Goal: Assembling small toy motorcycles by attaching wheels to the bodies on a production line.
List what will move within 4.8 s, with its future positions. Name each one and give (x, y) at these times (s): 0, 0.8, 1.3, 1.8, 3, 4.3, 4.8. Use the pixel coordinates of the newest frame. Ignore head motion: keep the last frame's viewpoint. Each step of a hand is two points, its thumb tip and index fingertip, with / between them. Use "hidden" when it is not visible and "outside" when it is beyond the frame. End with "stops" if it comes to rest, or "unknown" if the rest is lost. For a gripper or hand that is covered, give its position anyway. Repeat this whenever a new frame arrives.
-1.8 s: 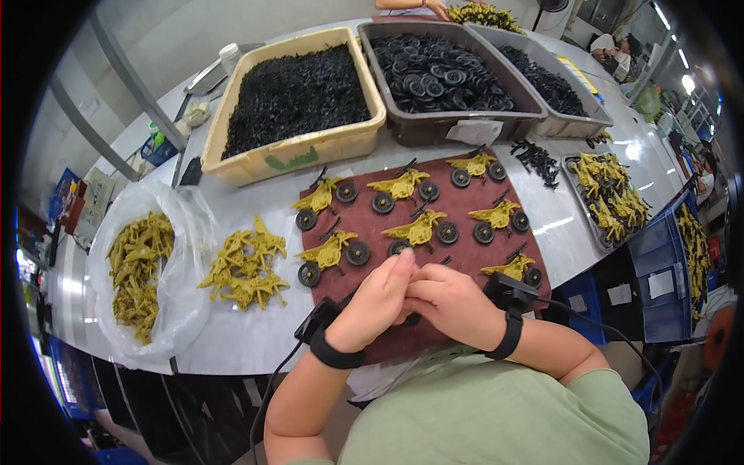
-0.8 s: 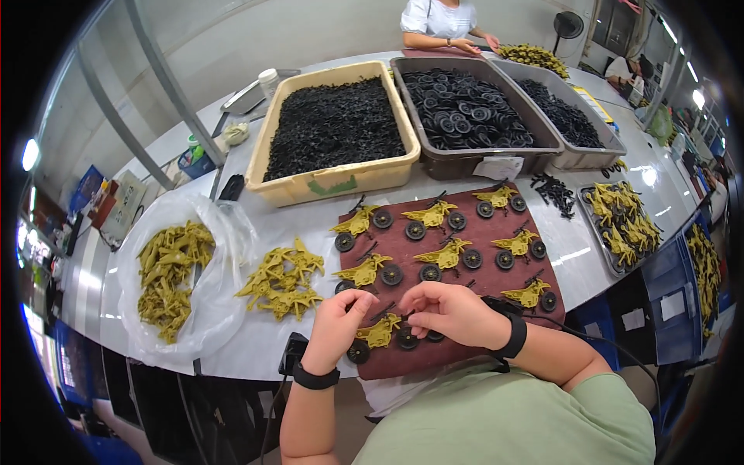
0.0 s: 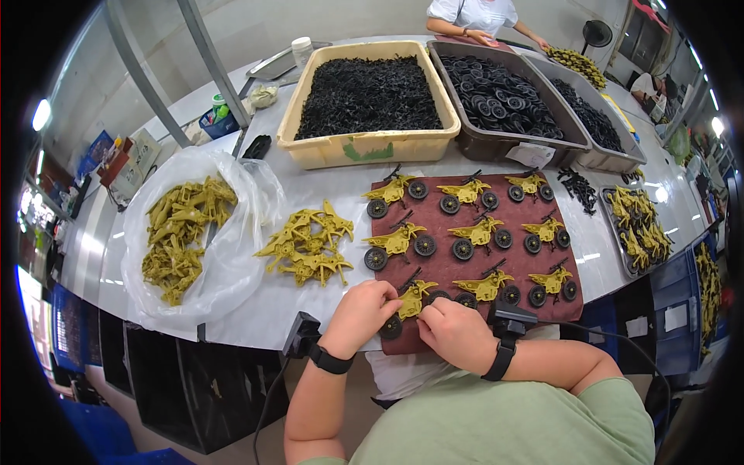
yellow motorcycle body half: hidden hidden hidden hidden hidden (340, 183) (414, 294)
left hand: (399, 305)/(391, 300) (404, 299)/(396, 298) (403, 299)/(393, 297) (401, 302)/(392, 300) (354, 125)/(342, 114) (354, 190)/(342, 179) (405, 309)/(413, 272)
right hand: (422, 329)/(424, 323) (424, 321)/(433, 320) (423, 319)/(434, 319) (420, 321)/(429, 320) (536, 274)/(533, 274) (509, 265)/(503, 261) (430, 290)/(420, 282)

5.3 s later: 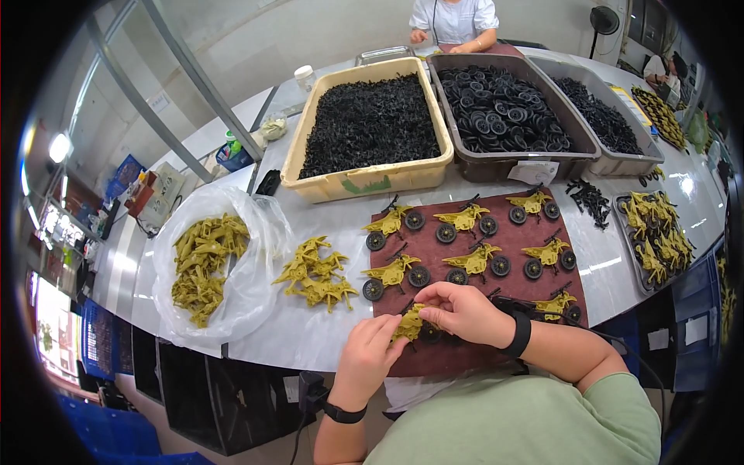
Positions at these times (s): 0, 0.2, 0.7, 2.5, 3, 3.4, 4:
yellow motorcycle body half: (409, 323) (408, 329) (409, 327) (406, 326) (413, 324) (415, 337) (412, 341)
left hand: (406, 345)/(398, 317) (407, 349)/(401, 317) (404, 347)/(398, 325) (399, 350)/(398, 330) (401, 347)/(400, 326) (417, 349)/(408, 335) (406, 357)/(399, 339)
right hand: (420, 312)/(418, 304) (421, 318)/(419, 303) (421, 330)/(417, 308) (424, 351)/(404, 325) (423, 344)/(413, 298) (423, 353)/(419, 328) (426, 346)/(414, 322)

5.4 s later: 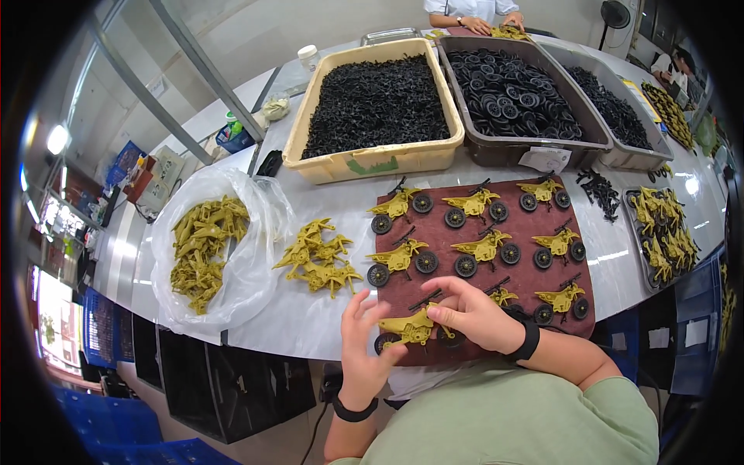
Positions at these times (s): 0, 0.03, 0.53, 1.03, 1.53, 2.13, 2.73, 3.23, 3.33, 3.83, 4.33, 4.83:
yellow toy motorcycle: (415, 328) (415, 328) (429, 335) (406, 320) stops
yellow motorcycle body half: (415, 328) (415, 328) (429, 335) (406, 320) stops
yellow motorcycle body half: hidden hidden hidden hidden hidden (490, 307) (487, 305) (487, 306) (487, 306) (484, 305) (480, 297) (479, 292)
left hand: (407, 340)/(392, 312) (417, 346)/(396, 315) (419, 353)/(425, 339) (391, 338)/(391, 326) (308, 261)/(288, 238) (484, 337)/(493, 296) (474, 326)/(478, 300) (476, 326)/(479, 303) (475, 326)/(478, 305) (474, 323)/(481, 302) (469, 310)/(476, 289) (473, 302)/(477, 285)
right hand: (429, 312)/(419, 301) (430, 310)/(421, 298) (431, 315)/(420, 315) (455, 313)/(457, 275) (476, 314)/(474, 283) (511, 306)/(505, 289) (500, 305)/(503, 289) (499, 308)/(503, 291) (499, 309)/(502, 290) (497, 325)/(493, 296) (489, 306)/(484, 289) (489, 297)/(483, 286)

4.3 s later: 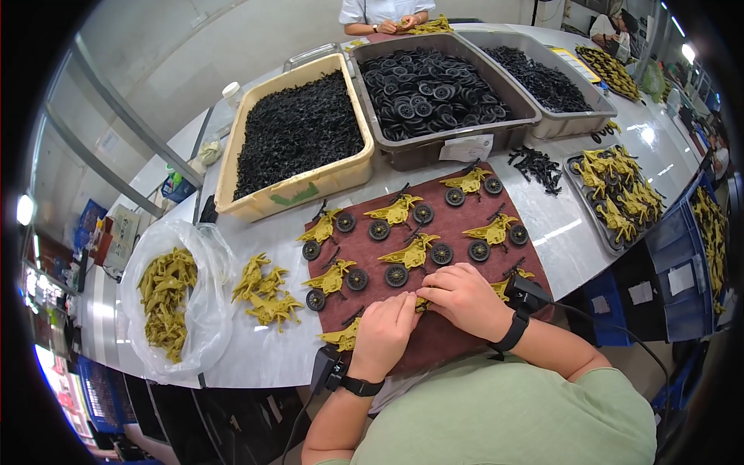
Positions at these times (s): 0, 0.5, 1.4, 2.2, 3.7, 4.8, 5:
yellow toy motorcycle: (421, 303) (418, 299) (424, 326) (418, 307) (428, 308) (420, 305) (420, 305)
yellow motorcycle body half: (421, 302) (419, 298) (424, 323) (418, 307) (428, 307) (420, 305) (420, 305)
left hand: (414, 316)/(414, 295) (415, 308)/(414, 291) (426, 335)/(411, 321) (410, 335)/(409, 317) (269, 326)/(269, 305) (487, 315)/(500, 271) (496, 307)/(507, 269)
right hand: (432, 309)/(421, 294) (430, 300)/(422, 291) (435, 335)/(427, 310) (437, 310)/(428, 281) (439, 300)/(448, 266) (704, 362)/(696, 363) (702, 361)/(697, 361)

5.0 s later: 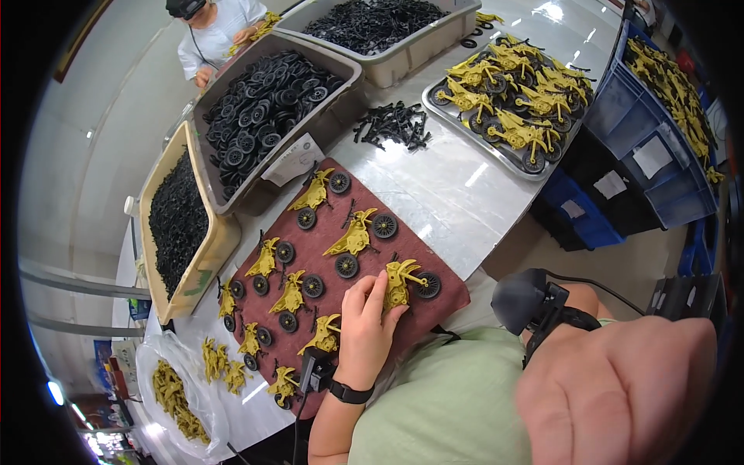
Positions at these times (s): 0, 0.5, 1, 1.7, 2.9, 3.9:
yellow toy motorcycle: (395, 289) (395, 292) (401, 286) (392, 287) (380, 313) (369, 338)
yellow motorcycle body half: (395, 286) (394, 291) (400, 285) (394, 284) (386, 309) (377, 334)
left hand: (399, 310)/(384, 273) (394, 320)/(382, 288) (396, 314)/(394, 291) (392, 306)/(382, 280) (389, 328)/(374, 310) (381, 353)/(364, 308)
right hand: (647, 458)/(647, 441) (637, 442)/(638, 428) (665, 437)/(648, 443) (418, 296)/(393, 274) (400, 322)/(382, 287) (409, 327)/(392, 338)

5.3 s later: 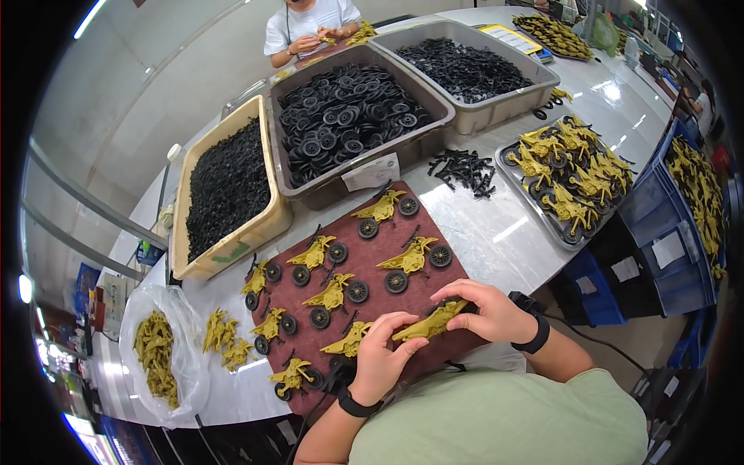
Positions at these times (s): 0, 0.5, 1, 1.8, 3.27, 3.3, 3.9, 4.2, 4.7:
yellow toy motorcycle: (429, 325) (425, 329) (411, 334) (424, 349) hidden hidden (410, 314) stops
yellow motorcycle body half: (429, 325) (425, 330) (411, 334) (425, 349) hidden hidden hidden hidden hidden
yellow motorcycle body half: hidden hidden hidden (236, 353) (244, 355) (243, 355) (255, 329) stops
left hand: (424, 339)/(416, 315) (422, 346)/(411, 325) (394, 329)/(413, 334) (424, 364)/(418, 345) (257, 370)/(245, 354) (256, 371)/(244, 355) (282, 340)/(271, 323) stops
right hand: (448, 325)/(436, 299) (444, 331)/(431, 314) (486, 320)/(431, 286) (431, 363)/(425, 335) (374, 328)/(347, 336) (367, 330)/(340, 339) (316, 343)/(296, 341) (320, 343)/(301, 341) (315, 340)/(299, 339)

